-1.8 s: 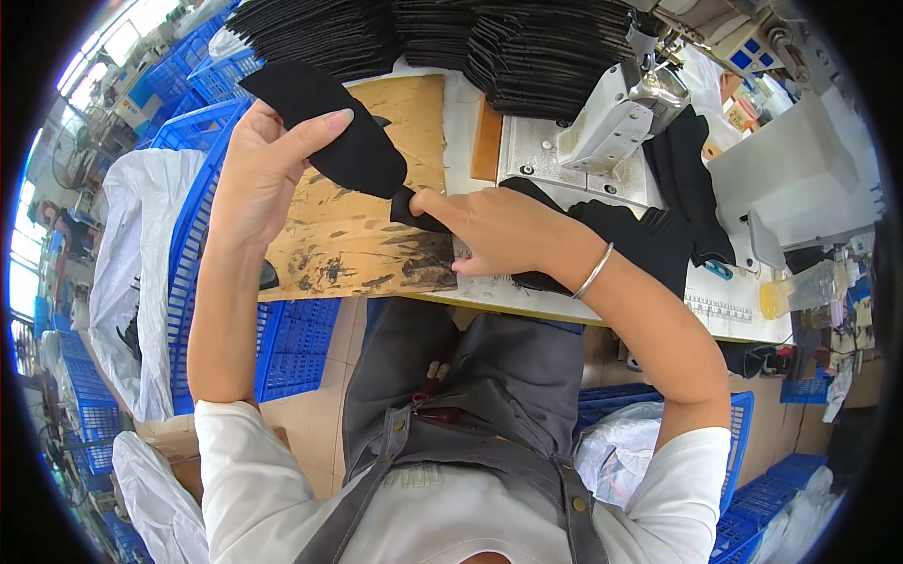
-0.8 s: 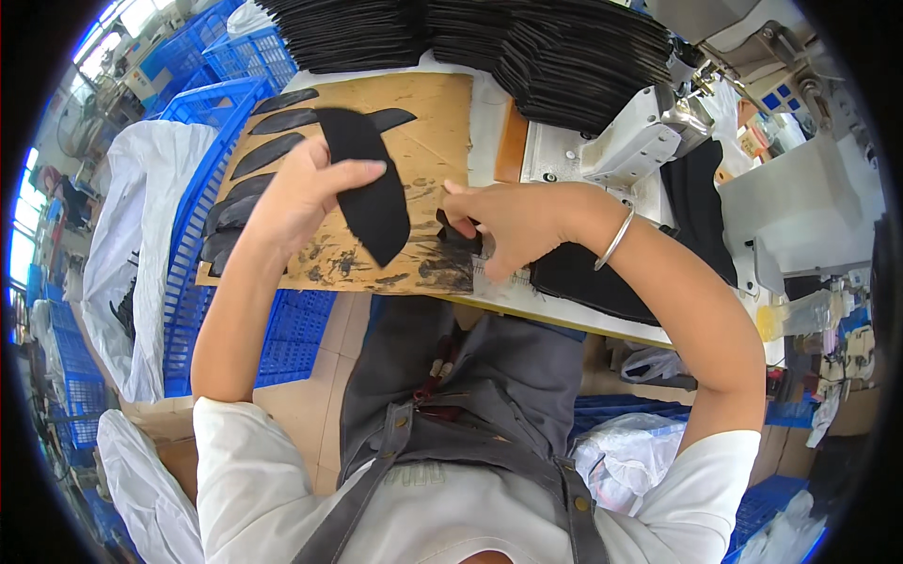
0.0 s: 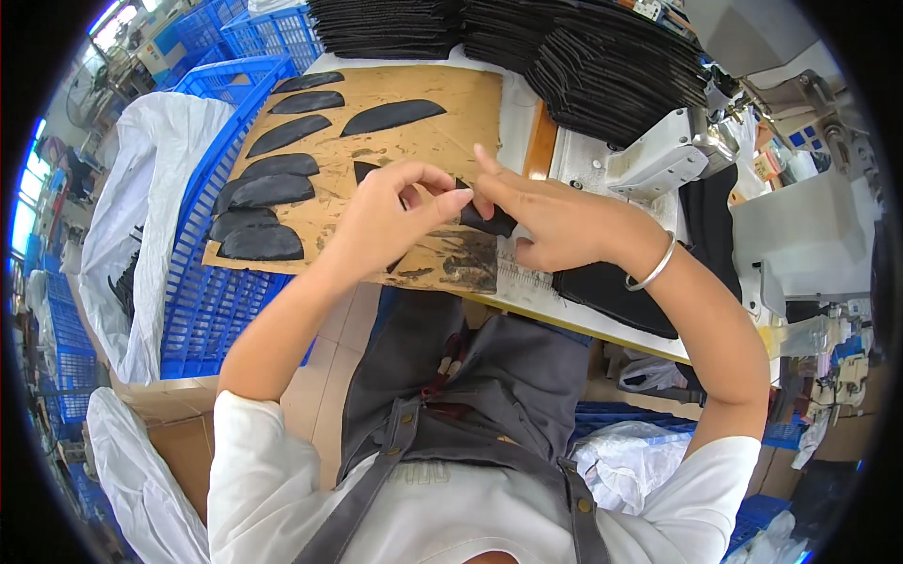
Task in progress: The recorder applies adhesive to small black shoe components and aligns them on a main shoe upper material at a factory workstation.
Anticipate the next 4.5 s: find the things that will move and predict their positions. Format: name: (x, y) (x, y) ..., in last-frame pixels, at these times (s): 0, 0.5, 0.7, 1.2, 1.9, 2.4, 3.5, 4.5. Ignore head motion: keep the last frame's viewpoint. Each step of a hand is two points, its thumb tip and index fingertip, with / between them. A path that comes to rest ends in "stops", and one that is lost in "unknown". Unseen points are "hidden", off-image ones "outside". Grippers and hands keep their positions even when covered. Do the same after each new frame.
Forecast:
black leaf-shaped shoe piece: (483, 211) (494, 198) (546, 159) (625, 278) (636, 296) (643, 339) (642, 286) (632, 280)
left hand: (455, 205)/(440, 189) (485, 165)/(479, 165) (555, 134)/(546, 123) (615, 177)/(631, 167) (634, 260)/(651, 225) (629, 330)/(607, 311) (623, 293)/(602, 255) (603, 281)/(577, 257)
right hand: (529, 250)/(493, 216) (569, 202)/(566, 181) (556, 154)/(542, 150) (634, 218)/(571, 280) (672, 307)/(668, 297) (669, 331)/(669, 329) (653, 304)/(664, 296) (639, 309)/(670, 283)

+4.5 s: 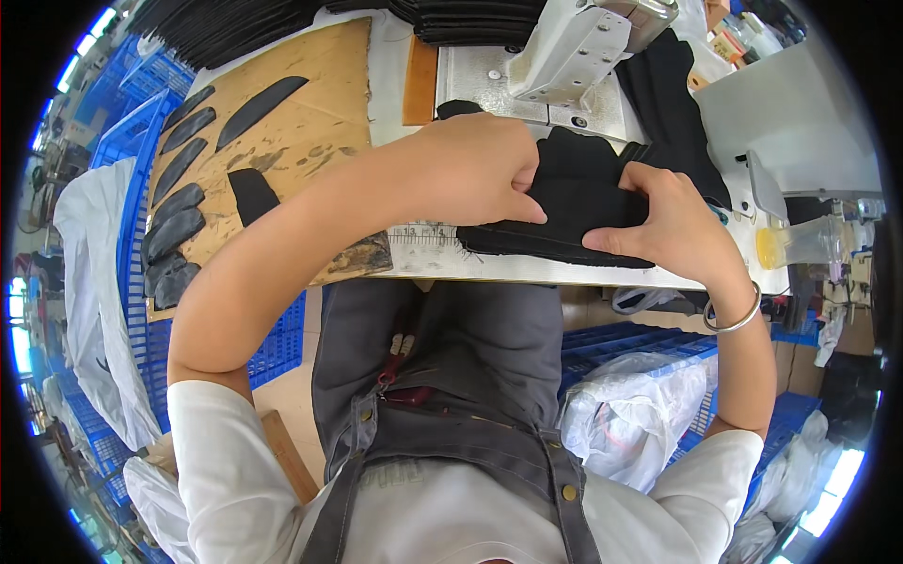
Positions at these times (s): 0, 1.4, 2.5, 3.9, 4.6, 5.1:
black leaf-shaped shoe piece: (576, 207) (608, 223) (614, 232) (576, 235) (575, 234) (547, 222)
left hand: (532, 218)/(490, 196) (540, 292)/(600, 194) (523, 288)/(607, 243) (538, 284)/(574, 166) (518, 269)/(578, 224) (503, 232)/(520, 186)
right hand: (594, 241)/(632, 200) (642, 227)/(658, 243) (638, 241)/(655, 243) (565, 274)/(600, 183) (590, 271)/(593, 190) (579, 251)/(583, 204)

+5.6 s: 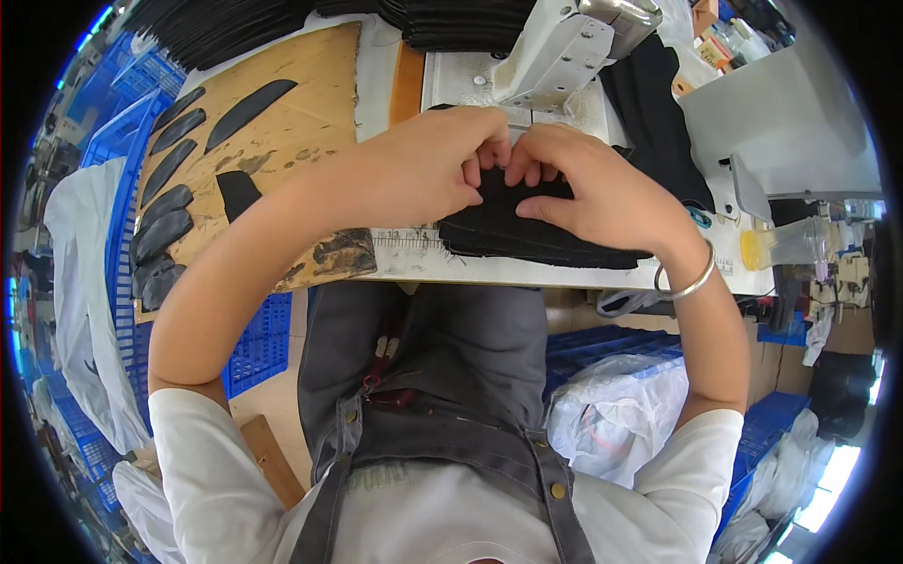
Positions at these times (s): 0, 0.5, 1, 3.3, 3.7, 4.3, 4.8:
black leaf-shaped shoe piece: (511, 214) (528, 210) (561, 186) (536, 216) (530, 214) (529, 220) (519, 222)
left hand: (471, 199)/(491, 163) (468, 208)/(481, 174) (580, 226)/(515, 215) (496, 221)/(468, 205) (478, 223)/(446, 179) (463, 270)/(506, 182) (484, 261)/(521, 180)
right hand: (524, 206)/(521, 172) (573, 205)/(582, 197) (592, 203)/(590, 197) (553, 301)/(533, 238) (556, 308)/(534, 240) (567, 279)/(566, 206) (546, 281)/(509, 216)

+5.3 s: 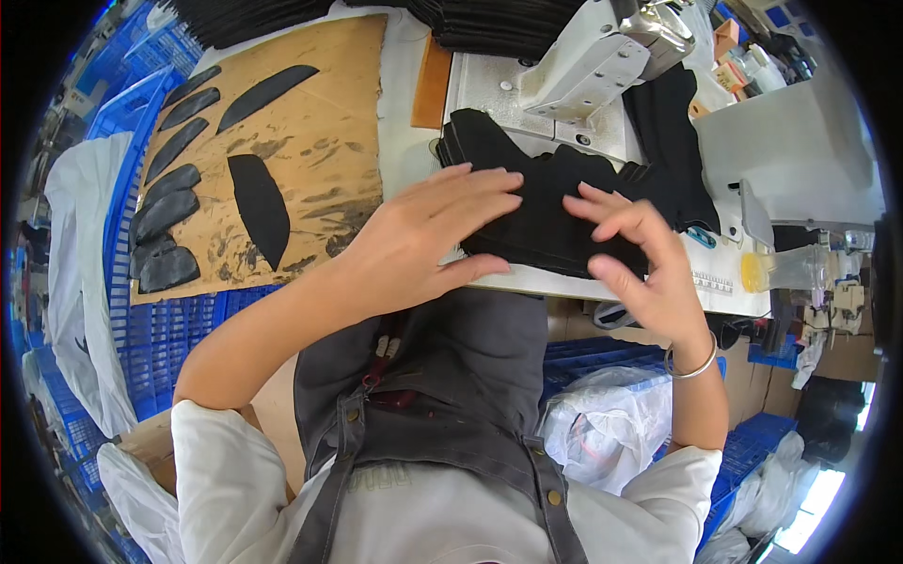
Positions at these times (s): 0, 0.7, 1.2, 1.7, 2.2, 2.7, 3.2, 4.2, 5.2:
black leaf-shaped shoe piece: (536, 230) (514, 222) (513, 220) (524, 208) (552, 224) (540, 223) (550, 218) (555, 227) (556, 226)
left hand: (493, 271)/(517, 212) (493, 260)/(484, 238) (490, 253)/(484, 236) (512, 237)/(490, 226) (519, 216)/(496, 207) (516, 223)/(485, 223) (524, 221)/(489, 211) (521, 227)/(487, 220) (522, 224)/(487, 219)
right hand: (583, 270)/(583, 241) (542, 223)/(542, 201) (546, 219)/(552, 206) (553, 223)/(562, 214) (553, 208)/(540, 158) (555, 218)/(540, 144) (563, 219)/(539, 146) (585, 287)/(579, 254) (581, 289)/(580, 229)

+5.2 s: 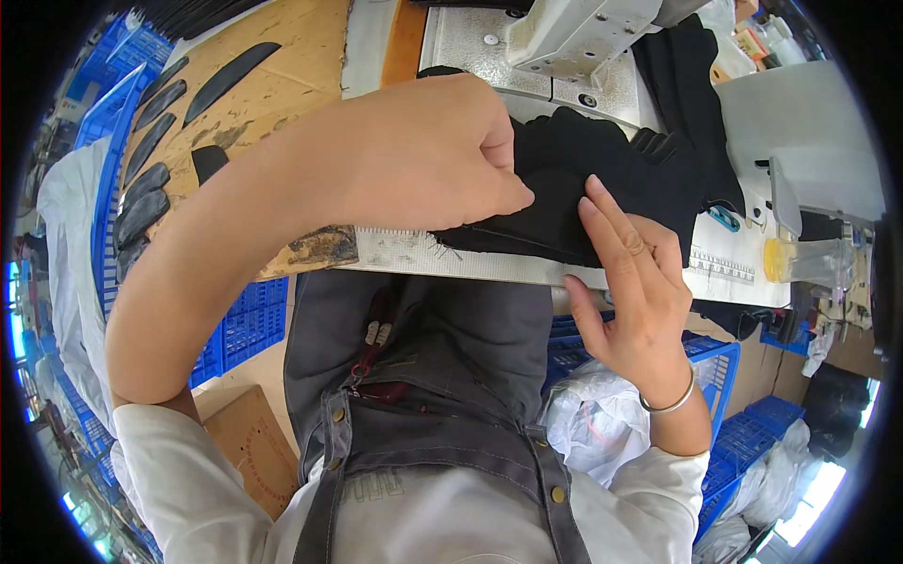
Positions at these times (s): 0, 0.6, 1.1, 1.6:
left hand: (511, 205)/(468, 200) (500, 207)/(464, 193) (498, 213)/(465, 194) (490, 217)/(465, 186)
right hand: (587, 280)/(585, 210) (575, 296)/(552, 236) stops

